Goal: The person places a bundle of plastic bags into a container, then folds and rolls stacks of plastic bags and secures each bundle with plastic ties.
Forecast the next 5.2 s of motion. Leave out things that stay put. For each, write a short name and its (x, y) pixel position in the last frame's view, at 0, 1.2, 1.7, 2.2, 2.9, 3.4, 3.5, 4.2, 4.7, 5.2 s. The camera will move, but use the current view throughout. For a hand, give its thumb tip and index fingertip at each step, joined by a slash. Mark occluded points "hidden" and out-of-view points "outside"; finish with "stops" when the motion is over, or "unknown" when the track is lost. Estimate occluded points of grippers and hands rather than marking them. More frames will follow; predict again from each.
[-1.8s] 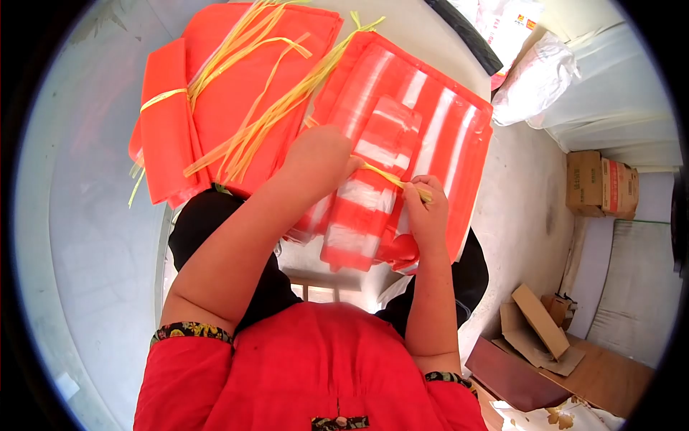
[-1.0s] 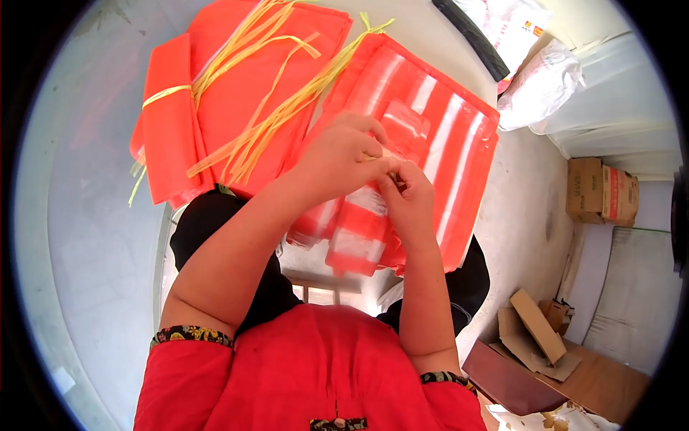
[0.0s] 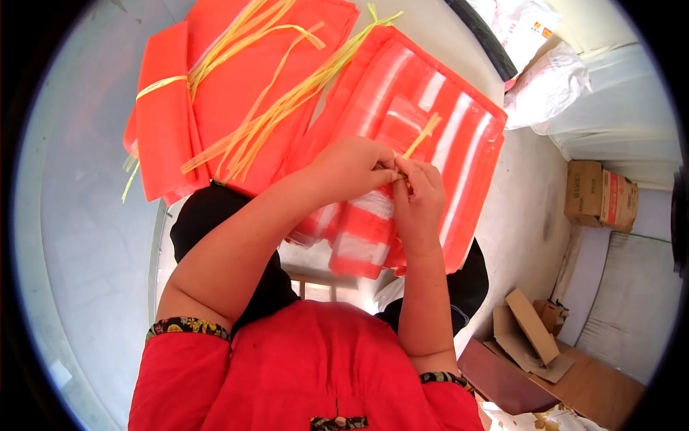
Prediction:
folded bundle of red-and-white striped plastic bags: (379, 190) (380, 189) (380, 179) (429, 174) (398, 186) (403, 183) (404, 183) (403, 184) (476, 255) (524, 355)
yellow plastic tie: (407, 156) (389, 180) (386, 162) (430, 169) (409, 175) (409, 173) (408, 173) (410, 174) (485, 245) (527, 360)
left hand: (387, 174)/(384, 171) (376, 134)/(367, 133) (384, 162)/(390, 163) (410, 163)/(417, 161) (397, 161)/(398, 166) (392, 176)/(392, 153) (391, 178)/(390, 153) (390, 183)/(391, 152) (409, 184)/(416, 135) (381, 177)/(399, 145)
right hand: (398, 178)/(397, 158) (404, 204)/(417, 180) (417, 197)/(441, 153) (417, 214)/(459, 175) (425, 187)/(434, 171) (434, 188)/(450, 169) (430, 184)/(438, 159) (452, 161)/(443, 143) (481, 273)/(498, 239) (515, 372)/(538, 359)

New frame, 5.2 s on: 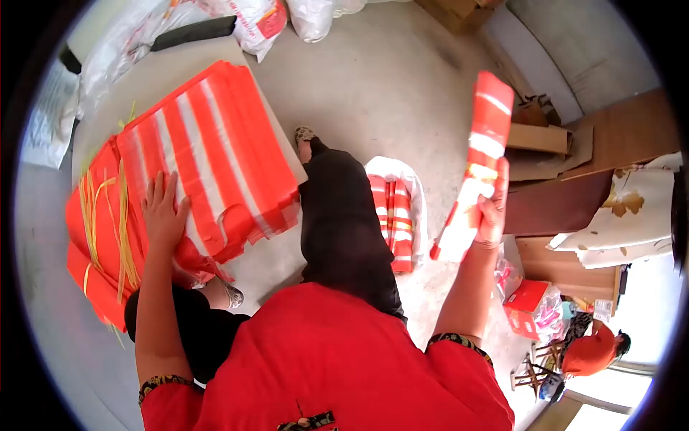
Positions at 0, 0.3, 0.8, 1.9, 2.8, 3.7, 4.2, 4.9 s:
folded bundle of red-and-white striped plastic bags: (480, 170) (388, 218) (390, 226) (393, 205) hidden hidden hidden hidden
yellow plastic tie: (481, 172) (387, 219) (387, 226) hidden hidden hidden hidden hidden
stack of red-and-white striped plastic bags: (210, 162) (210, 162) (210, 162) (210, 162) (210, 162) (198, 165) (197, 167) (190, 174)
left hand: (184, 200)/(172, 174) (181, 200)/(171, 175) (180, 199)/(172, 173) (184, 201)/(173, 174) (172, 198)/(169, 179) (185, 226)/(187, 222) (119, 219)/(125, 210) (138, 241)/(132, 224)
right hand: (478, 200)/(497, 157) (389, 239)/(397, 218) (389, 245)/(394, 224) (370, 225)/(379, 208) (222, 223)/(205, 213) (197, 222)/(191, 210) (191, 204)/(189, 198) (197, 207)/(196, 204)

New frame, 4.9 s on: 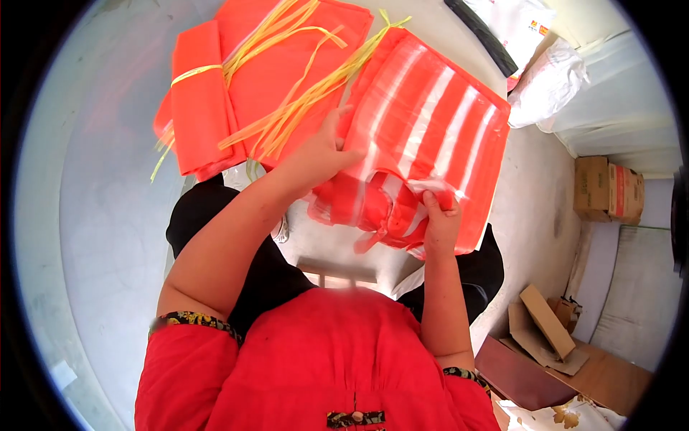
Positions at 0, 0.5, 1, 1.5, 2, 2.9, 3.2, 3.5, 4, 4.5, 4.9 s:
left hand: (364, 149)/(351, 114) (335, 187)/(350, 165) (339, 161)/(345, 169) (361, 155)/(351, 143) (392, 187)/(400, 179) (398, 198)/(400, 190) (403, 191)/(396, 184) (406, 186)/(393, 188) (396, 193)/(400, 188) (385, 204)/(408, 200) (385, 202)/(404, 202)
right hand: (427, 191)/(423, 184) (370, 205)/(370, 184) (336, 216)/(330, 204) (422, 187)/(429, 173) (416, 192)/(419, 181) (422, 203)/(422, 196) (496, 210)/(492, 196) (490, 217)/(488, 206) (451, 244)/(472, 222) (452, 228)/(456, 207) (437, 193)/(432, 176)

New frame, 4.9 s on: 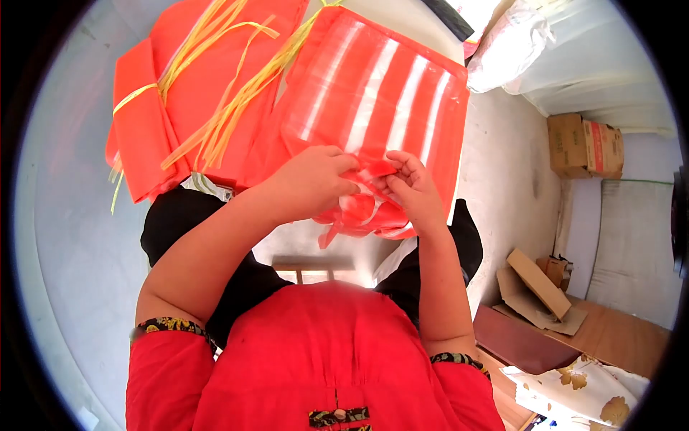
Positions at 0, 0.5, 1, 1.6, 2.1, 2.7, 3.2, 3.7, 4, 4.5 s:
stack of red-and-white striped plastic bags: (377, 113) (379, 115) (380, 113) (382, 113) (374, 113) (377, 109) (365, 115) (375, 123) (374, 131) (365, 134)
left hand: (335, 193)/(355, 189) (342, 187)/(361, 185) (354, 174)/(352, 168) (352, 162)/(360, 154) (338, 177)/(354, 159) (324, 162)/(342, 150) (302, 161)/(292, 153) (302, 146)/(298, 141) (301, 145)/(288, 142) (283, 153)/(282, 140)
right hand: (391, 174)/(383, 156) (373, 169)/(371, 148) (383, 159)/(378, 139) (369, 194)/(368, 176) (373, 188)/(366, 166) (393, 183)/(378, 164) (398, 175)/(396, 178) (430, 191)/(433, 175) (429, 180)/(427, 178) (421, 192)/(423, 176)

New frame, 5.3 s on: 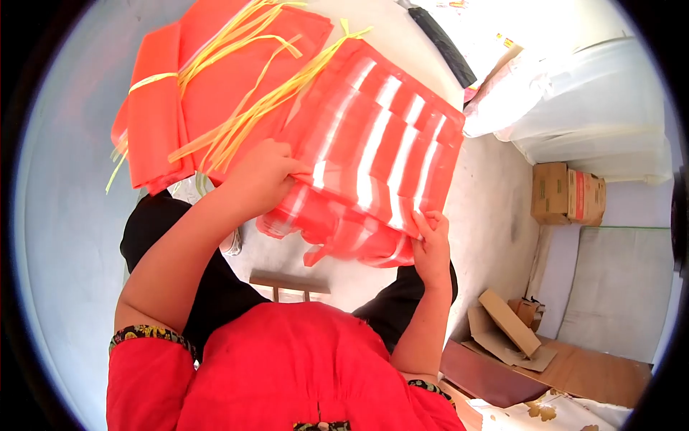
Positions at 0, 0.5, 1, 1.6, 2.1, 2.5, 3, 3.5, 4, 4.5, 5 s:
stack of red-and-white striped plastic bags: (376, 163) (377, 180) (373, 180) (376, 181) (374, 181) (377, 182) (377, 182) (376, 182) (373, 183) (373, 182) (379, 180)
left hand: (288, 176)/(303, 169) (310, 153)/(311, 155) (318, 162)/(316, 133) (316, 158)/(319, 137) (359, 195)/(376, 167) (341, 186)/(360, 153) stops
right hand: (417, 236)/(413, 212) (439, 213)/(441, 207) (432, 211)/(432, 203) (429, 209)/(432, 196) (373, 200)/(383, 169) (400, 197)/(416, 173) (403, 194)/(420, 171) stops

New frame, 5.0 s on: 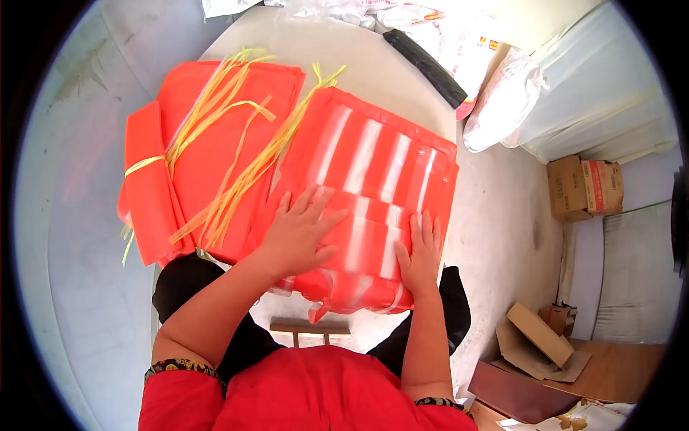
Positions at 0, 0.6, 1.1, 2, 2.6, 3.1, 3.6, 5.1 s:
stack of red-and-white striped plastic bags: (368, 236) (368, 236) (366, 237) (365, 245) (360, 218) (362, 214) (333, 237) (341, 235)
left hand: (332, 248)/(341, 210) (332, 249)/(340, 211) (327, 257)/(337, 217) (304, 247)/(316, 223) (340, 231)/(360, 200) (332, 216)/(347, 201) (309, 248)/(309, 220) (317, 243)/(337, 218)
right hand: (399, 242)/(416, 217) (398, 243)/(415, 217) (399, 244)/(416, 217) (418, 267)/(415, 251) (365, 242)/(369, 204) (392, 237)/(381, 210) (382, 244)/(383, 228) (365, 223)/(379, 193)

